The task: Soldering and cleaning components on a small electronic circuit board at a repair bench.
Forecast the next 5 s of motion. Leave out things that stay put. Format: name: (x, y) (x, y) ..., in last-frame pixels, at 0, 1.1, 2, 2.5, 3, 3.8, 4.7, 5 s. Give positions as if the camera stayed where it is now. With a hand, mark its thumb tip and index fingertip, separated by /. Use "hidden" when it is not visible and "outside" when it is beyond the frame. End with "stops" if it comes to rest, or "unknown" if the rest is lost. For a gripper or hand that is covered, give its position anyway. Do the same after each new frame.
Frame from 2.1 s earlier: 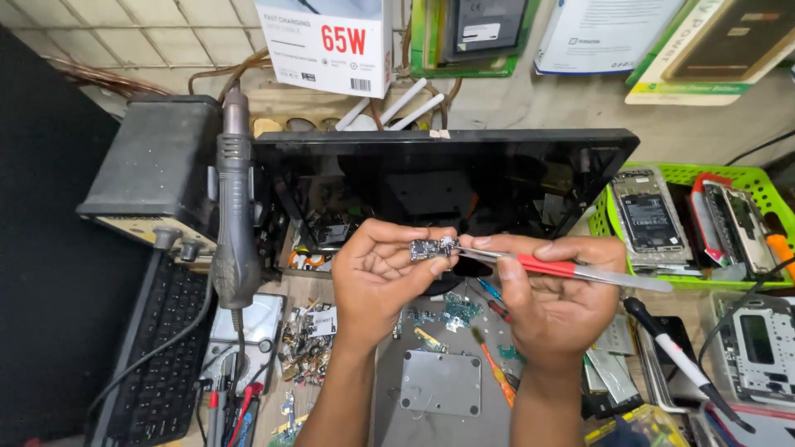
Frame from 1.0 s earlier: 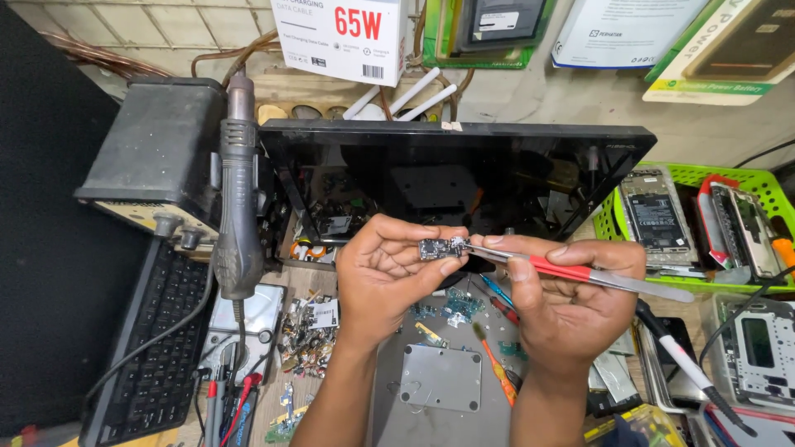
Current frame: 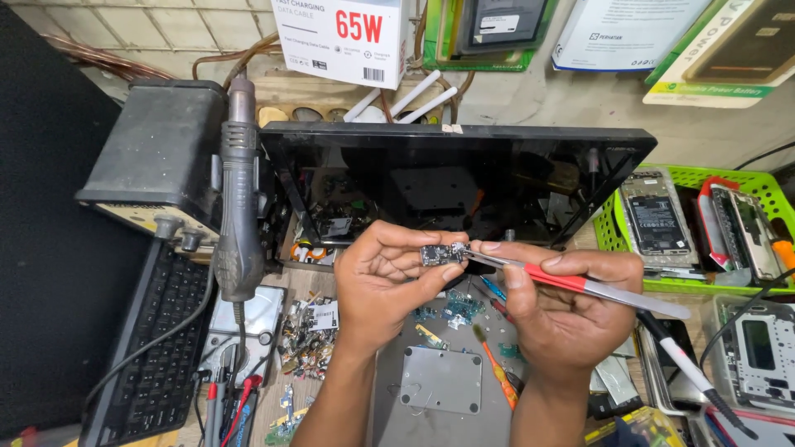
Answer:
small black circuit board: (443, 255) (453, 258) (451, 260) (451, 262) (450, 266) (448, 274) (447, 265) (448, 266)
red-handled tweezers: (571, 283) (593, 290) (591, 294) (596, 299) (599, 304) (603, 313) (591, 303) (588, 302)
left hand: (458, 275)/(431, 247) (465, 281)/(440, 252) (463, 283)/(440, 250) (463, 282)/(439, 252) (478, 328)/(446, 290) (463, 294)/(436, 264) (462, 287)/(437, 257) (462, 288)/(434, 258)
right hand: (513, 268)/(562, 267) (532, 272)/(585, 274) (528, 276)/(579, 274) (533, 281)/(585, 281) (553, 321)/(611, 321) (537, 290)/(594, 294) (530, 282)/(580, 285) (526, 283)/(577, 285)

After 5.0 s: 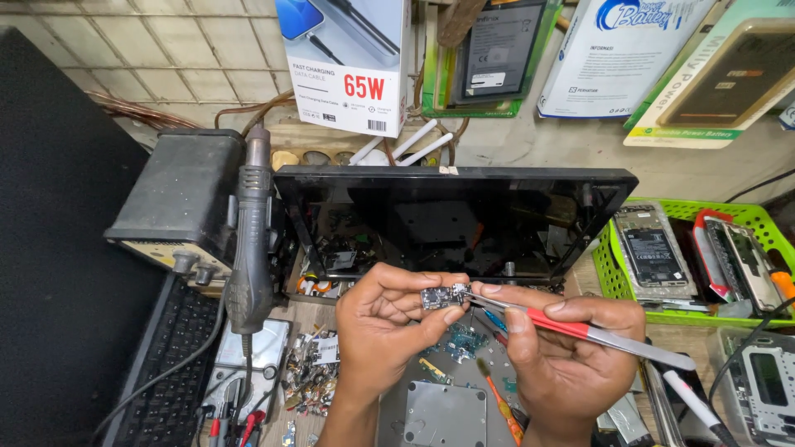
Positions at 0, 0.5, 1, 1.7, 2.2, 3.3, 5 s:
small black circuit board: (445, 297) (444, 296) (442, 299) (443, 299) (456, 308) (452, 304) hidden
red-handled tweezers: (576, 330) (572, 333) (567, 345) (569, 344) (574, 326) (581, 327) hidden
left hand: (459, 318)/(432, 289) (458, 318)/(433, 287) (457, 318)/(428, 293) (458, 319)/(429, 293) (470, 329)/(449, 299) (464, 324)/(438, 295) (488, 384)/(447, 346)
right hand: (518, 312)/(565, 314) (513, 317)/(560, 315) (505, 316)/(548, 325) (508, 318)/(550, 325) (513, 317)/(551, 315) (522, 315)/(563, 315) unknown

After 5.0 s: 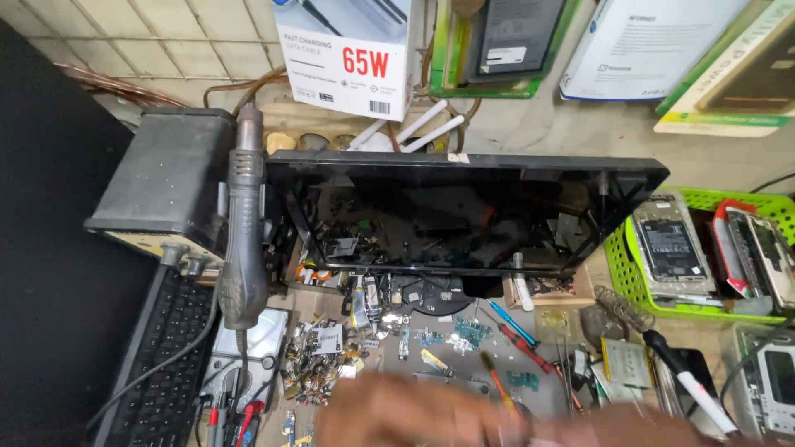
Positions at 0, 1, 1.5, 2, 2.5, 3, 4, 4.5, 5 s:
small black circuit board: hidden (457, 303) (457, 299) (458, 301) (457, 302) (456, 304) (458, 304) (445, 322) (425, 426)
red-handled tweezers: hidden (605, 321) (602, 316) (604, 316) (605, 317) (606, 319) (608, 319) (633, 347) (520, 419)
left hand: (498, 412)/(452, 366) (475, 326)/(446, 294) (475, 322)/(446, 291) (473, 321)/(447, 291) (473, 322)/(446, 292) (473, 325)/(447, 294) (473, 327)/(447, 295) (460, 339)/(427, 307) (433, 440)/(415, 425)

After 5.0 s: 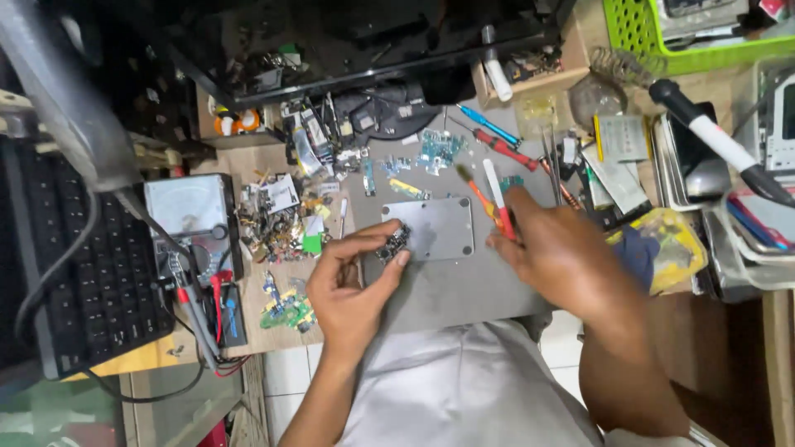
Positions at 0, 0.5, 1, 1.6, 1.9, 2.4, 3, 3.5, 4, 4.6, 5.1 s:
small black circuit board: (393, 243) (415, 282) (417, 306) (417, 277) (420, 233) (417, 232) (423, 228) (419, 232) (425, 230) stops
red-handled tweezers: (503, 216) (491, 220) (480, 224) stops
orange toothbrush: (484, 202) (484, 202) (484, 202) (484, 202) (487, 208) (487, 206) (483, 232) (443, 248) (449, 254) (454, 239) (449, 247)
left hand: (405, 256)/(381, 245) (424, 299)/(401, 275) (427, 321)/(404, 291) (427, 290)/(409, 273) (425, 242)/(412, 228) (417, 248)/(408, 225) (418, 249)/(420, 232) (413, 247)/(421, 234) (413, 247)/(422, 234) (414, 245)/(423, 232) (415, 238)/(420, 225)
right hand: (496, 243)/(517, 222) (458, 278)/(451, 245) (443, 303)/(434, 291) (474, 261)/(474, 238) (490, 222)/(493, 206) (484, 224)/(496, 207) (498, 255)/(488, 219) (460, 270)/(447, 247) (463, 268)/(450, 249) (473, 256)/(461, 237) (467, 263)/(451, 239)

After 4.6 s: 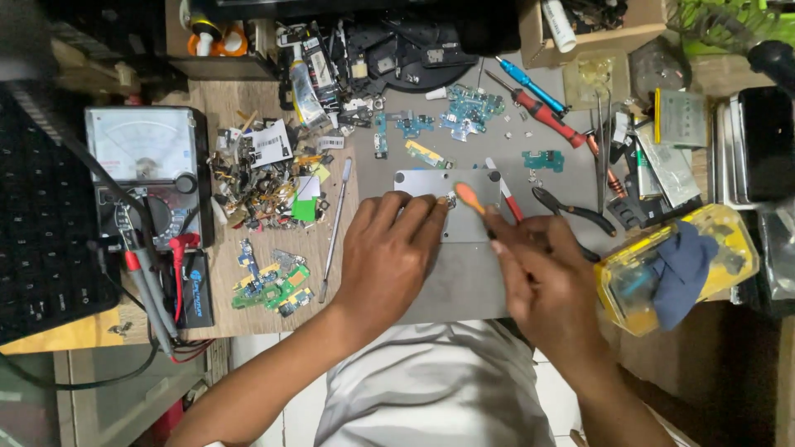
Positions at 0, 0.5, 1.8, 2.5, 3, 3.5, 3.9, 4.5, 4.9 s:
orange toothbrush: (487, 216) (480, 225) (478, 211) (476, 204) (483, 205) (493, 210) (489, 204) (490, 227) (477, 204)

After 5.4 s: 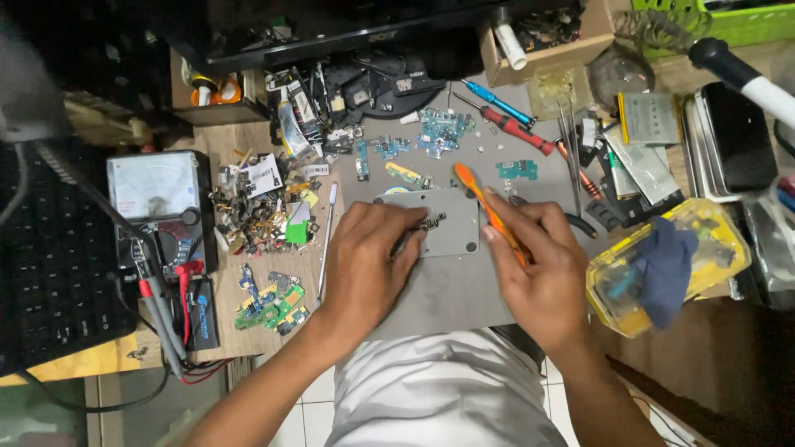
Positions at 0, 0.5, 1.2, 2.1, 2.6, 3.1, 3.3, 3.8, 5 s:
small black circuit board: (430, 223) (420, 220) (441, 280) (435, 281) (443, 285) (442, 282) (444, 283) (446, 281) (445, 289)
orange toothbrush: (494, 216) (498, 235) (484, 299) (464, 308) (476, 312) (478, 297) (480, 298) (468, 306) (525, 303)
left hand: (420, 229)/(425, 212) (415, 237)/(409, 218) (435, 291)/(435, 266) (438, 291)/(439, 277) (438, 290)/(440, 276) (439, 291)/(440, 275) (438, 290)/(440, 275) (439, 292)/(440, 275) (433, 293)/(438, 286)
right hand: (491, 229)/(492, 192) (498, 256)/(503, 218) (509, 326)/(491, 291) (495, 338)/(474, 304) (495, 332)/(478, 301) (507, 334)/(483, 301) (508, 332)/(482, 298) (500, 336)/(474, 303) (534, 332)/(528, 304)

